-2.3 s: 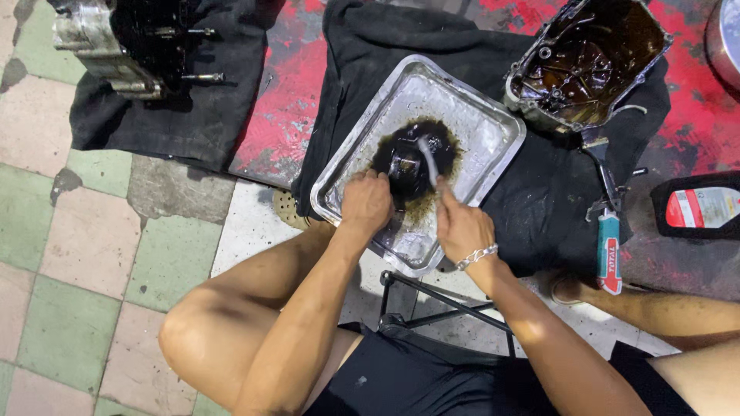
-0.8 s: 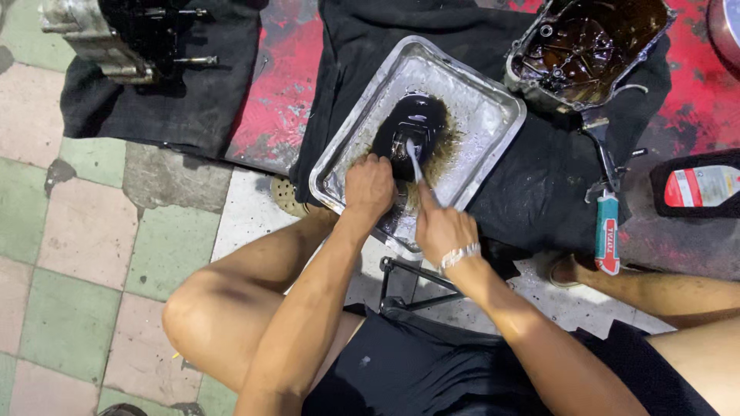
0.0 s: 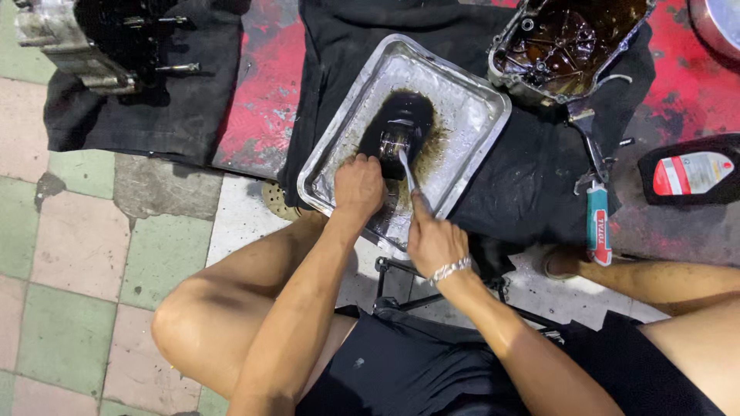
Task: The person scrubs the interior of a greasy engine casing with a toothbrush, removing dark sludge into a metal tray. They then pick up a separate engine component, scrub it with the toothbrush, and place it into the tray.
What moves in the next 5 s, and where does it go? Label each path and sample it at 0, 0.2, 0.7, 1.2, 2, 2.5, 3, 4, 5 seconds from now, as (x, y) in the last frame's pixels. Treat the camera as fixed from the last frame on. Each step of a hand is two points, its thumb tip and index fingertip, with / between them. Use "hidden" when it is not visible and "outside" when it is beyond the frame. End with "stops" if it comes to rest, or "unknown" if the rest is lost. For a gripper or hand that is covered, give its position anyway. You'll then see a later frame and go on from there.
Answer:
white toothbrush: (412, 185) (418, 163) (413, 177) (413, 143) (438, 168) (422, 153) (429, 185) (425, 162) (425, 160)
small greasy metal engine component: (393, 151) (397, 148) (396, 149) (396, 151) (408, 157) (403, 155) (404, 159) (404, 155) (404, 150)
left hand: (375, 177)/(372, 170) (376, 174)/(374, 168) (377, 181)/(373, 170) (375, 176)/(373, 168) (397, 182)/(387, 153) (397, 184)/(389, 150) (396, 184)/(387, 148) (396, 180)/(387, 145) (403, 176)/(378, 129)
right hand: (418, 217)/(421, 180) (418, 205)/(423, 171) (417, 212)/(422, 180) (417, 175)/(415, 148) (443, 196)/(438, 177) (429, 194)/(426, 169) (435, 219)/(433, 193) (426, 195)/(425, 169) (428, 196)/(429, 168)

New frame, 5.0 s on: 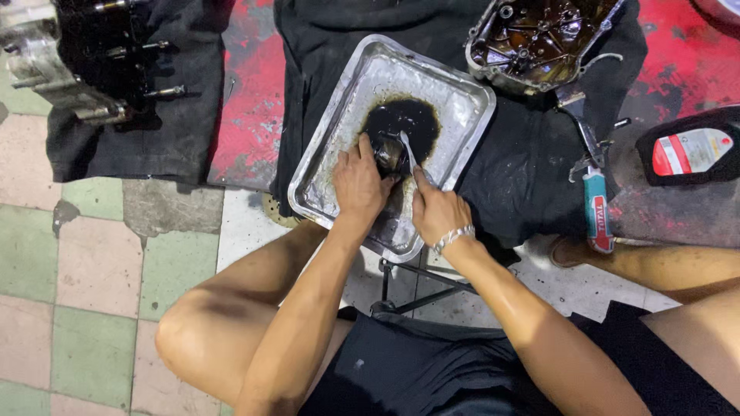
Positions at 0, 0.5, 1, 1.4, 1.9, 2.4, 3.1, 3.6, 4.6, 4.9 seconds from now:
white toothbrush: (412, 162) (408, 191) (397, 176) (392, 211) (406, 196) (398, 182) (417, 204) (416, 191) (409, 174) (403, 177)
small greasy metal engine component: (390, 154) (391, 163) (396, 162) (407, 168) (408, 170) (407, 165) (410, 170) (394, 161) (385, 160) (380, 161)
left hand: (392, 180)/(361, 136) (375, 174)/(377, 149) (375, 166)/(373, 152) (375, 157)/(375, 151) (381, 171)/(380, 166) (381, 165)/(379, 162) (393, 165)/(376, 169) (386, 163)/(367, 163) (384, 182)/(377, 176) (369, 183)/(372, 179)
right hand: (417, 197)/(417, 168) (418, 232)/(418, 197) (407, 228)/(407, 192) (406, 254)/(403, 223) (418, 236)/(414, 207) (412, 213)/(411, 192) (435, 246)/(431, 212) (433, 238)/(430, 198) (411, 207)/(414, 179) (407, 216)/(408, 184)

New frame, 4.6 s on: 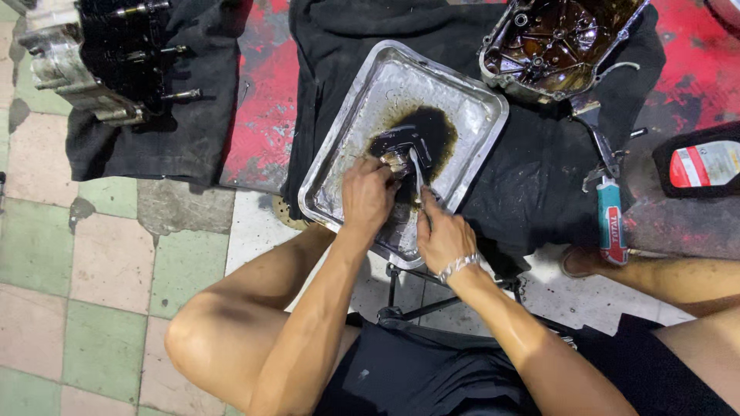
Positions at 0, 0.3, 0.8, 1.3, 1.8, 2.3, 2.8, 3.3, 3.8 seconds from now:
white toothbrush: (420, 179) (413, 182) (413, 162) (406, 175) (406, 170) (411, 165) (412, 181) (418, 168) (414, 183)
left hand: (395, 187)/(388, 181) (380, 188)/(383, 184) stops
right hand: (421, 212)/(424, 185) (418, 221)/(419, 189) (413, 195)/(416, 167) (407, 214)/(411, 183) (408, 205)/(412, 174) (413, 200)/(417, 174) (414, 215)/(419, 185) (411, 212)/(420, 182) (405, 222)/(416, 189)

